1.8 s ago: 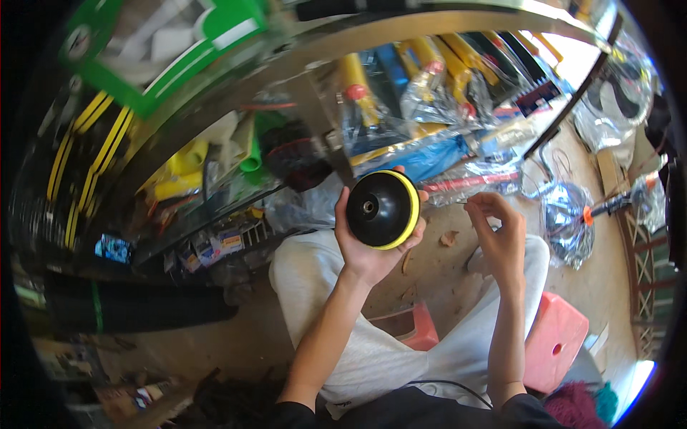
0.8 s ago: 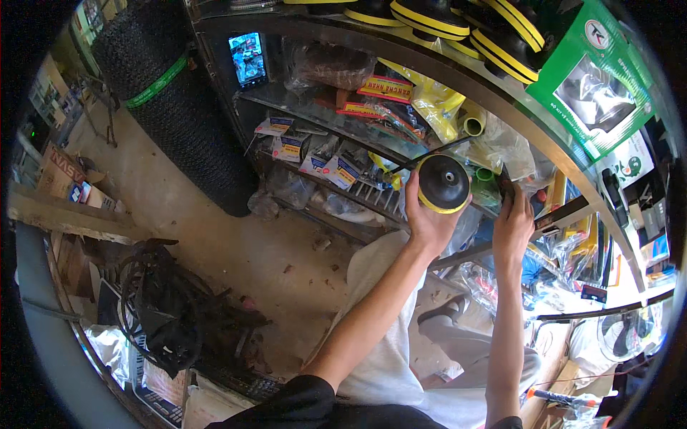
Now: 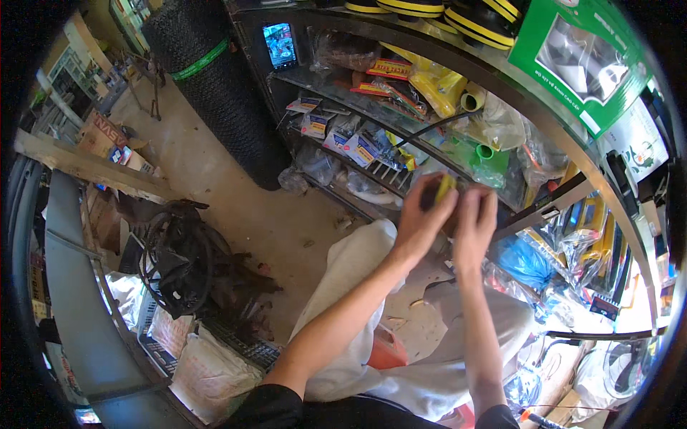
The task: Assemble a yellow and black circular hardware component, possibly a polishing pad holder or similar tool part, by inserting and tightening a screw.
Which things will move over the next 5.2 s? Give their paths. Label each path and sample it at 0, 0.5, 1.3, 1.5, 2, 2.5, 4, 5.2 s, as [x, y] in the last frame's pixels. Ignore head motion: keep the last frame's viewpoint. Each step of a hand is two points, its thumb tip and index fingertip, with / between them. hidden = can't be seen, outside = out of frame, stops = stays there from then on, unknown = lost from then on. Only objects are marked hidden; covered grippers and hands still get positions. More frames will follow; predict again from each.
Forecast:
black and yellow polishing pad pair: [439, 194] [412, 199] [411, 192] [424, 200] [409, 198] [400, 199] [389, 188] [400, 196]
dark cloth rag: [462, 212] [429, 221] [443, 201] [438, 222] [429, 206] [421, 203] [395, 209] [419, 202]
left hand: [453, 193]/[445, 174] [415, 186]/[419, 177] [422, 184]/[422, 172] [433, 210]/[433, 178] [418, 206]/[416, 183] [405, 200]/[409, 188] [372, 167]/[395, 175] [405, 184]/[407, 185]
right hand: [469, 193]/[471, 195] [429, 201]/[438, 201] [438, 183]/[442, 182] [445, 185]/[432, 185] [432, 191]/[427, 187] [426, 182]/[425, 188] [397, 205]/[404, 201] [419, 188]/[423, 191]

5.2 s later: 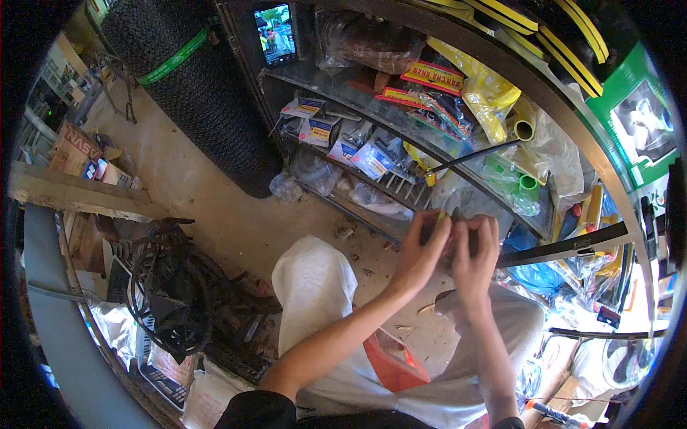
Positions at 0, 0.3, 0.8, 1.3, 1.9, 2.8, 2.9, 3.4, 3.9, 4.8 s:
black and yellow polishing pad pair: [437, 232] [449, 239] [419, 235] [439, 239] [434, 231] [432, 230] [427, 234] [429, 232] [434, 231] [432, 226]
dark cloth rag: [460, 240] [466, 240] [445, 242] [468, 235] [470, 225] [477, 221] [455, 237] [450, 228] [453, 231] [458, 234]
left hand: [445, 219]/[443, 217] [456, 233]/[452, 221] [399, 212]/[428, 212] [426, 212]/[440, 210] [419, 208]/[440, 201] [414, 201]/[433, 204] [409, 205]/[424, 205] [423, 210]/[426, 209] [437, 213]/[433, 206] [432, 203]/[435, 208]
right hand: [461, 225]/[465, 227] [473, 218]/[471, 225] [447, 230]/[452, 229] [462, 220]/[467, 219] [475, 206]/[476, 204] [477, 209]/[475, 207] [450, 221]/[456, 218] [451, 212]/[453, 216] [454, 218]/[453, 221] [454, 223]/[464, 214]

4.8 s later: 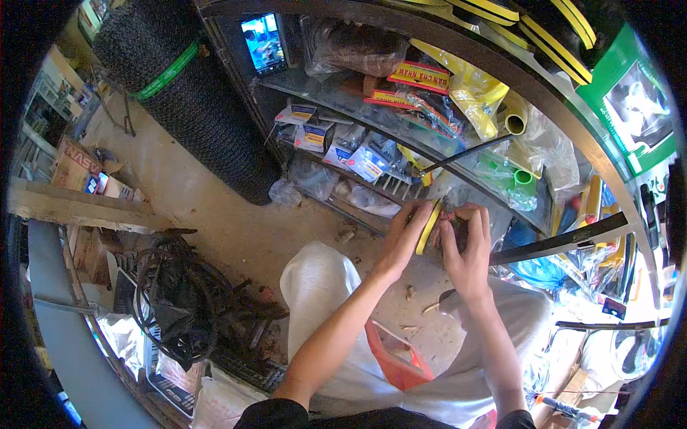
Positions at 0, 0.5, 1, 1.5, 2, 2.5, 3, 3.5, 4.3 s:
black and yellow polishing pad pair: [429, 226] [441, 214] [446, 227] [425, 213] [422, 219] [436, 225] [436, 221] [439, 225] [453, 220]
dark cloth rag: [455, 233] [458, 239] [461, 258] [438, 230] [433, 230] [443, 231] [445, 229] [445, 240] [468, 237]
left hand: [428, 203]/[432, 208] [448, 219]/[442, 196] [454, 236]/[448, 201] [424, 208]/[425, 194] [408, 198]/[418, 191] [416, 200]/[440, 200] [422, 209]/[432, 191] [424, 212]/[441, 201] [453, 235]/[452, 188]
right hand: [451, 222]/[460, 213] [467, 215]/[462, 211] [461, 224]/[461, 210] [431, 233]/[450, 207] [434, 244]/[440, 205] [438, 243]/[432, 211] [437, 230]/[447, 199] [430, 244]/[430, 219] [465, 242]/[467, 207]

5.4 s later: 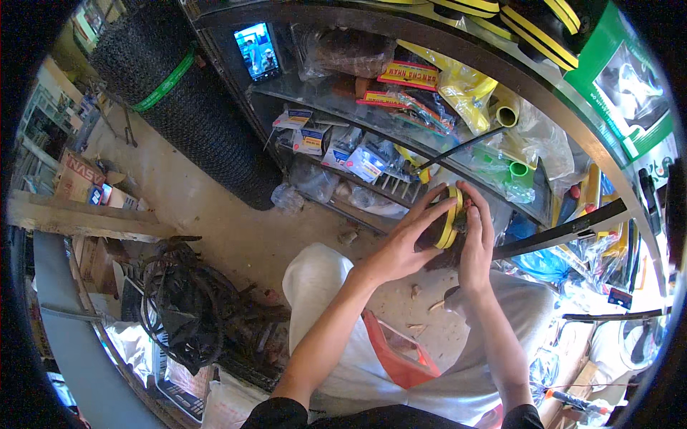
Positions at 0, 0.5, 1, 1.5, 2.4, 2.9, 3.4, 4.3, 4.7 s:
black and yellow polishing pad pair: [447, 218] [450, 218] [450, 219] [447, 219] [452, 213] [449, 211] [457, 225] [458, 231] [467, 233]
dark cloth rag: [459, 236] [466, 237] [468, 229] [465, 236] [454, 257] [456, 249] [472, 244] [477, 230] [494, 215]
left hand: [444, 253]/[451, 194] [451, 254]/[441, 191] [454, 255]/[444, 192] [451, 254]/[447, 187] [452, 250]/[444, 190] [455, 240]/[439, 193] [459, 254]/[451, 193] [470, 264]/[458, 204] [471, 261]/[456, 202]
right hand: [473, 209]/[464, 186] [481, 198]/[462, 182] [469, 218]/[464, 190] [477, 209]/[471, 182] [464, 215]/[470, 189] [467, 210]/[470, 188] [475, 208]/[482, 206] [481, 211]/[487, 200] [486, 196]/[493, 195]

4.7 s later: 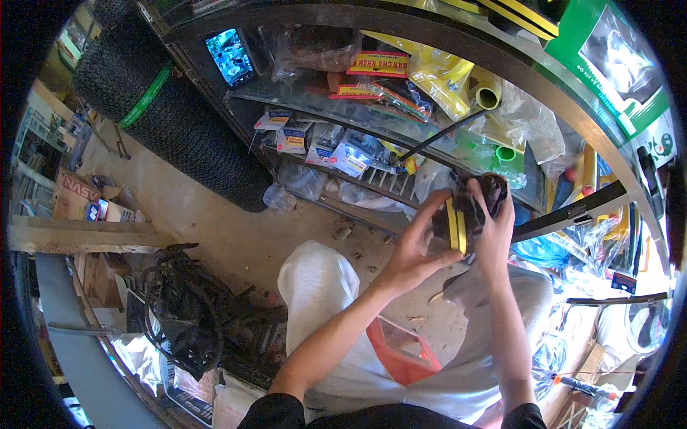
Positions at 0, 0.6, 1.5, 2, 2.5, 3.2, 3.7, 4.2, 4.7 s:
black and yellow polishing pad pair: [454, 225] [453, 227] [440, 210] [436, 209] [437, 215] [440, 211] [446, 217] [440, 215] [425, 215]
dark cloth rag: [482, 205] [478, 208] [473, 213] [466, 209] [470, 210] [476, 204] [477, 202] [477, 205] [450, 220]
left hand: [458, 254]/[441, 194] [455, 265]/[450, 193] [449, 243]/[428, 186] [451, 241]/[428, 187] [448, 242]/[426, 187] [441, 240]/[429, 179] [444, 254]/[443, 188] [440, 232]/[427, 179] [410, 198]/[428, 195]
right hand: [471, 185]/[480, 183] [473, 201]/[472, 189] [466, 189]/[464, 185] [458, 196]/[461, 187] [457, 201]/[461, 189] [459, 195]/[462, 187] [468, 190]/[461, 188] [458, 199]/[464, 185] [442, 225]/[452, 193]

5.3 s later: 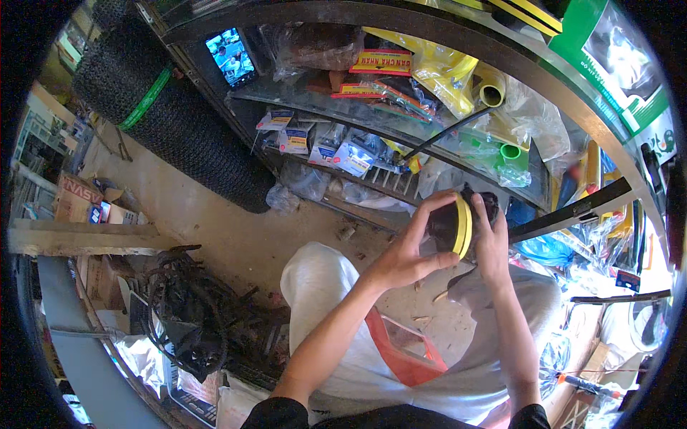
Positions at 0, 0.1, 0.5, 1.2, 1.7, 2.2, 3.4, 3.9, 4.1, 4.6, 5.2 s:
black and yellow polishing pad pair: [454, 225] [444, 223] [437, 208] [429, 212] [425, 215] [447, 219] [444, 220] [451, 225] [452, 222] [436, 217] [406, 226]
dark cloth rag: [483, 209] [473, 213] [468, 210] [462, 210] [450, 212] [476, 203] [478, 213] [481, 204] [483, 201] [502, 194] [427, 235]
left hand: [456, 257]/[448, 196] [449, 237]/[437, 192] [443, 237]/[431, 187] [426, 216]/[418, 183] [413, 207]/[416, 189] [449, 258]/[449, 205] [448, 255]/[432, 191] [448, 261]/[441, 192] [449, 258]/[443, 193] [429, 219]/[428, 189] [393, 200]/[420, 199]
right hand: [469, 208]/[473, 192] [461, 209]/[469, 196] [455, 199]/[460, 189] [445, 204]/[458, 187] [434, 217]/[448, 191] [468, 186]/[465, 189] [464, 204]/[475, 188] [467, 196]/[474, 191] [471, 197]/[481, 188] [507, 179]/[504, 169] [419, 236]/[427, 206]

